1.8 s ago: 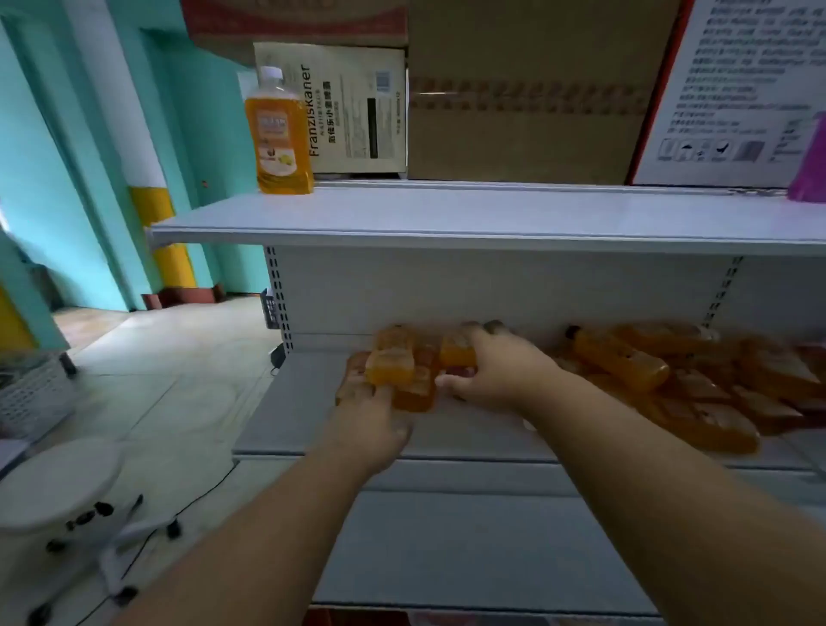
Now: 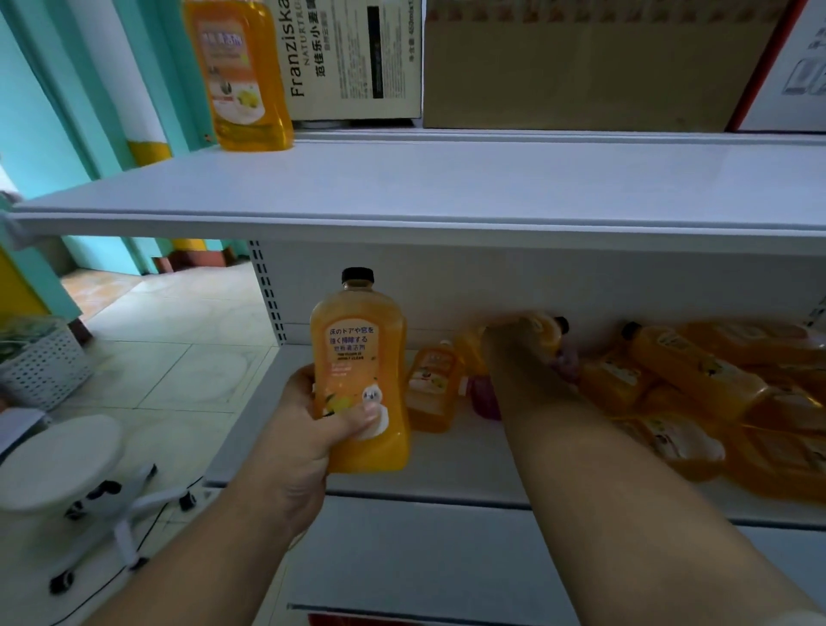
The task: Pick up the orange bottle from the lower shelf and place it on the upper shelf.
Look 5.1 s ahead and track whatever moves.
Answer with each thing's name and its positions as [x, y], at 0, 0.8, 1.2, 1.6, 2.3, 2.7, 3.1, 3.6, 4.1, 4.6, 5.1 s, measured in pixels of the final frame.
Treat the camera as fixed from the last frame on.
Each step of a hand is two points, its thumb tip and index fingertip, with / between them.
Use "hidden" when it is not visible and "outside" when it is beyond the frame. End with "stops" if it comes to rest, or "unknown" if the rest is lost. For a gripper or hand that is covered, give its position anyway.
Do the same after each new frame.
orange bottle with black cap: [360, 377] [343, 440] [247, 448] [95, 387] outside outside hidden outside outside outside outside
orange bottle with black cap: hidden [475, 415] [484, 423] [510, 378] hidden hidden hidden hidden outside outside outside
left hand: [377, 406]/[347, 359] [362, 463]/[342, 413] [219, 468]/[253, 391] outside/[113, 278] unknown

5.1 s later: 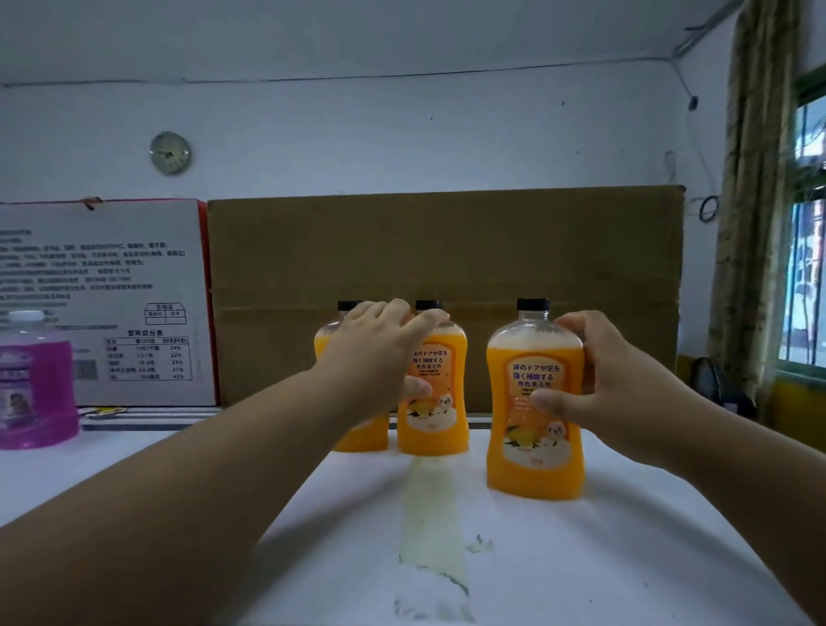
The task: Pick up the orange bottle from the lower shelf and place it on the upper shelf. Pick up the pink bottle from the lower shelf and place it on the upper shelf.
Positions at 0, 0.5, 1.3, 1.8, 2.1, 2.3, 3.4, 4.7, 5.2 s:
orange bottle with black cap: [534, 405] [531, 398] [498, 377] [491, 378] stops
left hand: [437, 381]/[441, 305] [430, 378]/[433, 303] [471, 500]/[443, 475] [462, 489]/[442, 459] [439, 569]/[424, 516] outside outside unknown
right hand: [525, 396]/[544, 325] [513, 408]/[534, 313] [485, 379]/[512, 303] [482, 380]/[508, 293] [423, 480]/[469, 342] outside/[414, 539] outside outside unknown

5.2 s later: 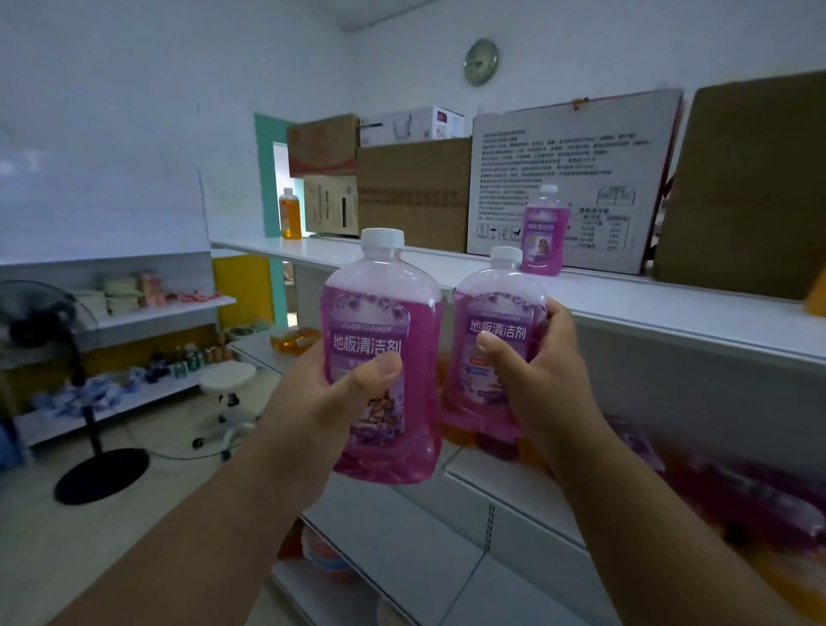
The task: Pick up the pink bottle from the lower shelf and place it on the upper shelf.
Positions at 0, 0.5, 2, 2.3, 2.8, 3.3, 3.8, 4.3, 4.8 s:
pink bottle with white cap: [382, 364] [414, 233] [583, 243] stops
pink bottle with white cap: [498, 348] [514, 238] [661, 257] [657, 256] [657, 256] [657, 255] [646, 249] stops
left hand: [399, 359]/[399, 338] [424, 223]/[431, 217] [585, 245]/[603, 193] [593, 246]/[610, 195] [591, 243]/[606, 193] [593, 293]/[588, 277] [589, 299]/[580, 291] [589, 297]/[580, 291] [544, 305]/[560, 282]
right hand: [479, 335]/[519, 298] [494, 206]/[527, 197] [641, 243]/[674, 218] [638, 241]/[669, 220] [638, 239]/[668, 219] [629, 260]/[674, 200] [627, 254]/[667, 200] [624, 246]/[677, 187] [550, 257]/[588, 213]

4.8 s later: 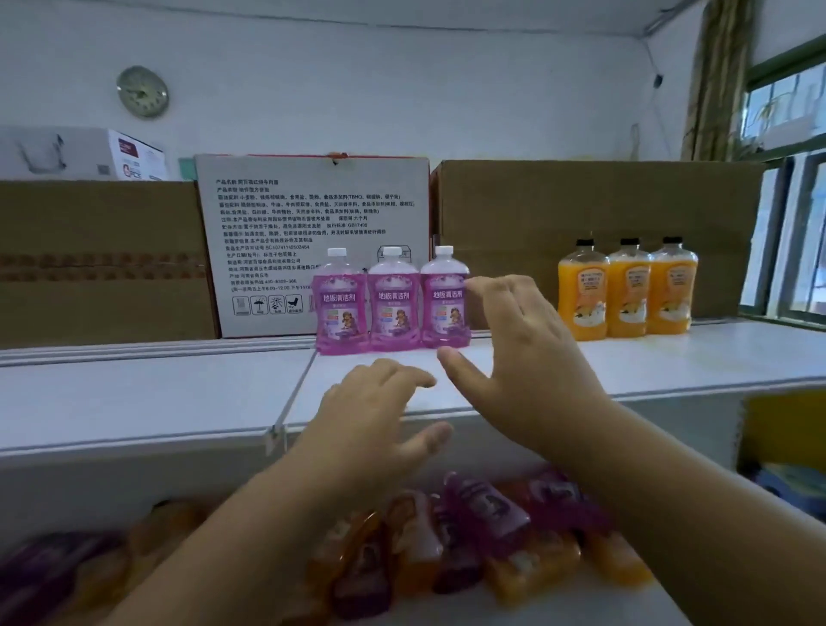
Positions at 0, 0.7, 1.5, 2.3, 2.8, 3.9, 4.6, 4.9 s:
pink bottle with white cap: [487, 509] [487, 509] [559, 497] [546, 551] outside [481, 292] [516, 310] [509, 304]
pink bottle with white cap: [552, 498] [552, 498] [591, 493] [583, 490] [505, 605] [611, 281] [597, 310] [602, 305]
left hand: [452, 420]/[439, 375] [543, 569]/[513, 532] [576, 523]/[558, 481] [574, 545]/[528, 519] outside/[434, 621] [510, 286]/[476, 274] [516, 321]/[529, 244] [514, 308]/[518, 246]
right hand: [440, 352]/[465, 288] [587, 545]/[594, 487] [582, 516]/[575, 492] [573, 493]/[574, 477] [506, 581]/[467, 567] [611, 262]/[600, 255] [590, 306]/[600, 265] [596, 308]/[604, 248]

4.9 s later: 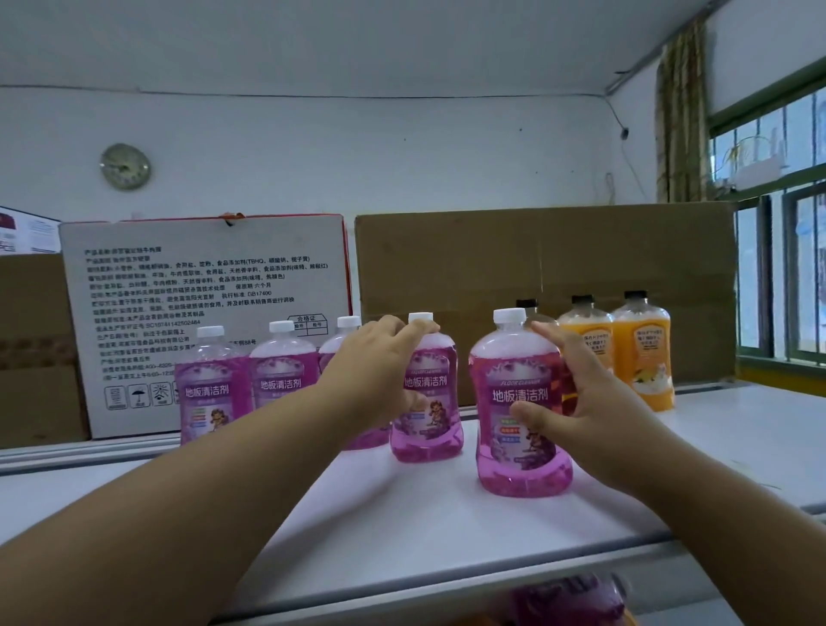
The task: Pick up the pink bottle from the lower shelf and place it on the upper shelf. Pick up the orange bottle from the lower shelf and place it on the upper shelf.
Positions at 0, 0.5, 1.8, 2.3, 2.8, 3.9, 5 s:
pink bottle with white cap: [519, 408] [514, 407] [269, 424] [217, 412] [219, 409] [201, 415] [201, 415]
left hand: [431, 398]/[432, 316] [426, 386]/[428, 314] [153, 532]/[138, 507] [153, 533]/[138, 505] [152, 529]/[137, 507] outside outside
right hand: [514, 410]/[524, 321] [510, 408]/[520, 322] [215, 449]/[252, 346] [158, 439]/[207, 345] [163, 431]/[215, 338] outside outside

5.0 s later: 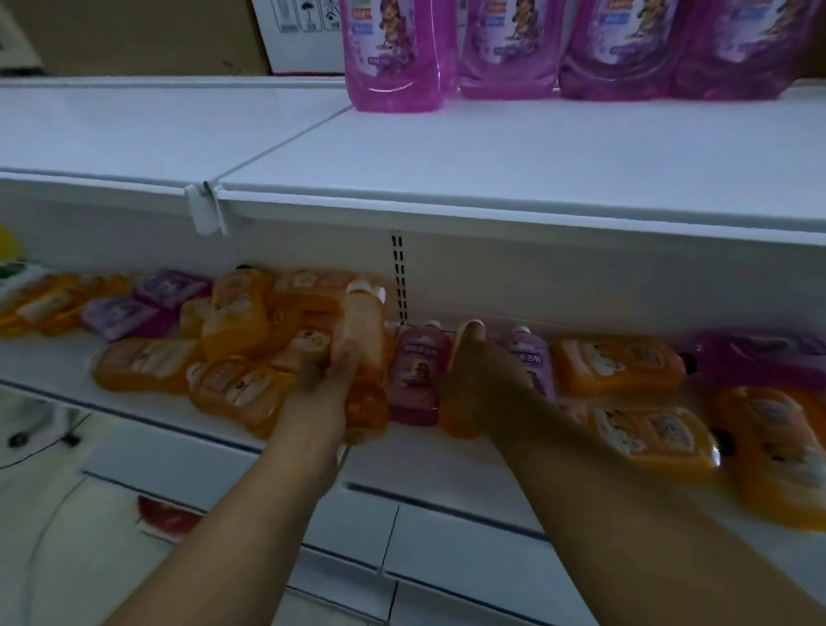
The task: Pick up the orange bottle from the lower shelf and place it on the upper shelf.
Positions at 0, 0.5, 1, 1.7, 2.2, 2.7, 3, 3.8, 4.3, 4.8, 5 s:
orange bottle with white cap: [360, 359] [325, 424] outside outside outside outside outside outside outside outside outside
orange bottle with white cap: [462, 378] [462, 379] [32, 489] outside outside outside outside outside outside outside outside
left hand: [349, 342]/[353, 355] [295, 452]/[342, 395] outside outside outside outside outside outside outside outside outside
right hand: [444, 371]/[475, 332] [477, 389]/[455, 368] outside outside outside outside outside outside outside outside outside

